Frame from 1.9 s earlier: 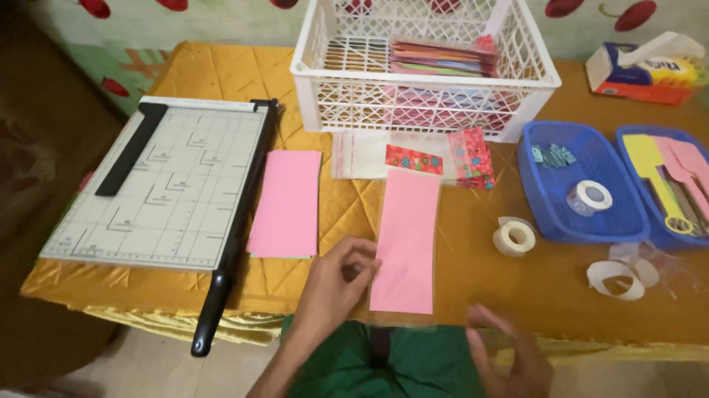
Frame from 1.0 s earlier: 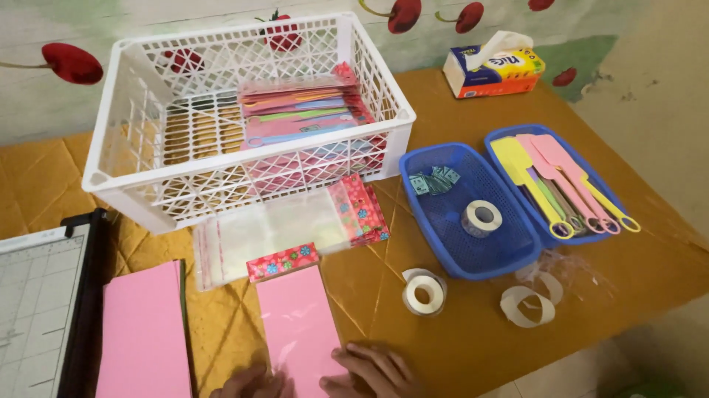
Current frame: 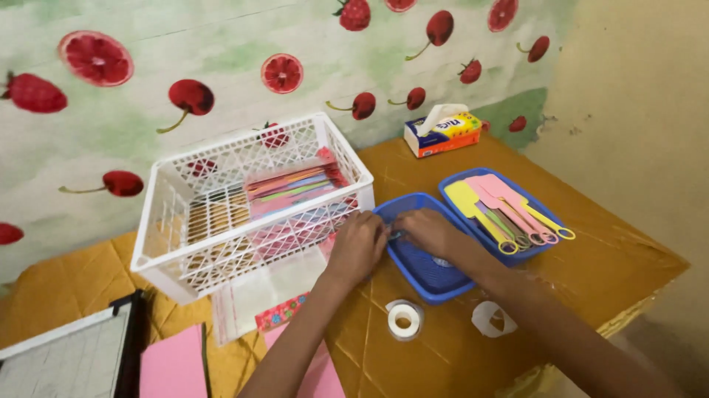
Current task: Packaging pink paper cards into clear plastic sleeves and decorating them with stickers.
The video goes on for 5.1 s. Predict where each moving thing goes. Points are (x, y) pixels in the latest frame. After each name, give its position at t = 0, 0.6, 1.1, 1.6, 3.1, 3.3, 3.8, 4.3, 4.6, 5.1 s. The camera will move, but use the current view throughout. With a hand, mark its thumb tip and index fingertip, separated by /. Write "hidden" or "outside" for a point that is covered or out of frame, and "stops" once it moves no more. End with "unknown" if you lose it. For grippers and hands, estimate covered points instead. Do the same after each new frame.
pink card in clear sleeve with red floral header: (310, 370) (310, 370) (310, 370) (310, 370) (310, 370) (322, 391) (311, 390) (322, 378) (317, 373) (312, 370)
small teal printed label: hidden hidden hidden (370, 265) outside outside outside outside outside outside
left hand: (384, 233)/(380, 233) (393, 228)/(389, 224) (367, 222)/(366, 220) (353, 272)/(358, 271) outside outside outside outside outside outside
right hand: (411, 239)/(397, 233) (407, 229)/(406, 225) (405, 225)/(402, 225) (391, 279)/(385, 272) outside outside outside outside outside outside

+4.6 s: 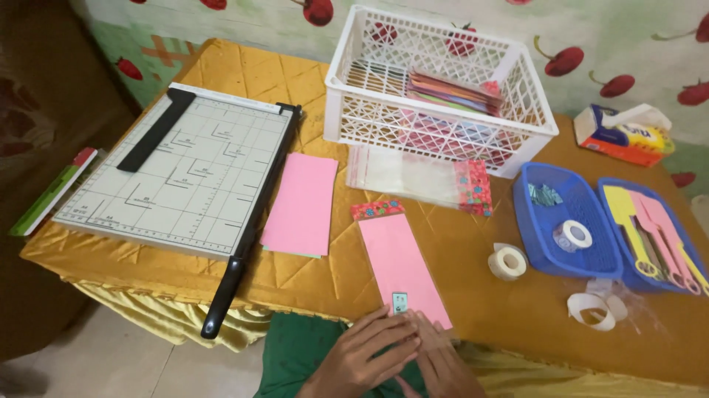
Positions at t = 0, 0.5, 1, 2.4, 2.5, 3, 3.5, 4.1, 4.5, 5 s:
pink card in clear sleeve with red floral header: (400, 265) (396, 261) (400, 269) (399, 264) (401, 265) (408, 294) (406, 307) stops
small teal printed label: (400, 302) (383, 279) (382, 285) (373, 274) (373, 274) (384, 306) (384, 318) stops
left hand: (408, 359)/(415, 340) (406, 354)/(406, 335) (375, 298)/(366, 257) (368, 298)/(362, 257) (367, 300)/(363, 259) (344, 310)/(345, 293) (384, 346)/(368, 304) (385, 350)/(374, 303) (383, 349)/(366, 297) (383, 352)/(367, 296)
right hand: (395, 376)/(409, 331) (398, 327)/(394, 297) (380, 352)/(388, 304) (368, 350)/(378, 294) (367, 352)/(377, 294) (368, 373)/(389, 321) (369, 383)/(389, 337) (376, 391)/(388, 340) (372, 397)/(393, 336) outside/(391, 337)

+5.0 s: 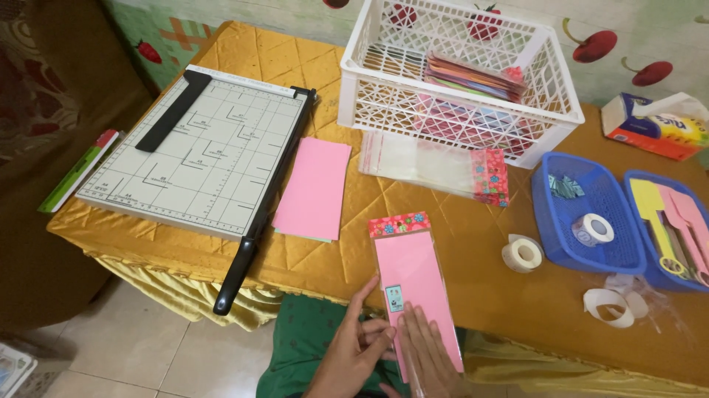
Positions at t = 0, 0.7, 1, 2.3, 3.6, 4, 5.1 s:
pink card in clear sleeve with red floral header: (414, 291) (411, 293) (410, 292) (418, 277) (418, 277) (418, 277) (418, 259)
small teal printed label: (394, 297) (390, 297) (388, 297) (400, 272) (396, 273) (399, 273) (401, 253)
left hand: (391, 335)/(377, 280) (385, 328)/(371, 274) (379, 321)/(374, 280) (395, 272)/(397, 243) (385, 278)/(394, 250) (383, 281)/(393, 249) (391, 268)/(405, 241)
right hand: (380, 380)/(400, 321) (380, 377)/(394, 321) (378, 374)/(392, 319) (373, 358)/(398, 301) (374, 353)/(399, 297) (375, 354)/(397, 295) (409, 343)/(403, 318)

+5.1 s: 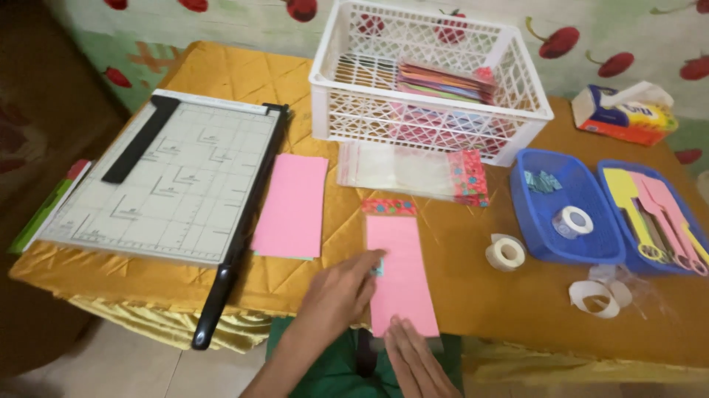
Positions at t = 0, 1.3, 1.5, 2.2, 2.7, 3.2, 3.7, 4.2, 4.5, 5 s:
pink card in clear sleeve with red floral header: (399, 269) (398, 288) stops
small teal printed label: (378, 266) (384, 281) stops
white sticker roll with cream core: (505, 253) (505, 253) (505, 257) (499, 240) (493, 242) (489, 241) (485, 246) (486, 246) (474, 248) (487, 246)
left hand: (369, 282)/(381, 254) (430, 232)/(435, 220) (450, 220)/(464, 207) (486, 251)/(498, 237) (489, 257)/(491, 250) (486, 257)/(488, 248) (486, 262)/(486, 254) (486, 260)/(485, 253) (479, 256)/(478, 249) (483, 255)/(483, 246)
right hand: (396, 356)/(388, 332) (494, 277)/(534, 254) (494, 271)/(526, 252) (496, 270)/(530, 220) (503, 268)/(518, 254) (504, 265)/(515, 255) (500, 267)/(513, 256) (501, 267)/(510, 258) (494, 264)/(500, 257) (537, 264)/(532, 260)

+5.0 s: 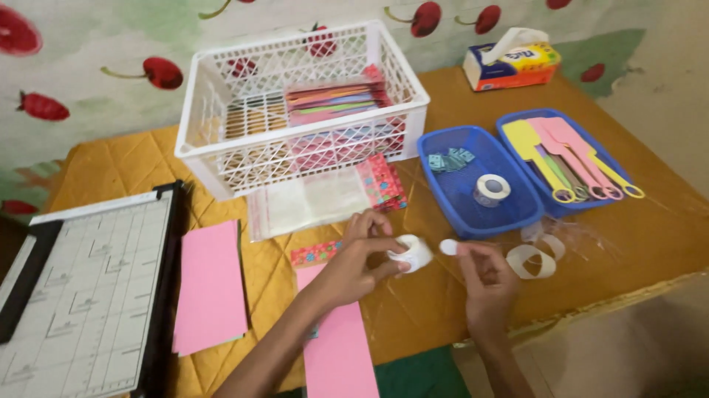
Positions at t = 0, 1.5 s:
white sticker roll with cream core: (410, 253) (419, 271)
small round white sticker: (449, 247) (380, 339)
left hand: (404, 266)/(405, 256) (362, 353)/(358, 350)
right hand: (462, 257)/(458, 253) (399, 341)/(393, 311)

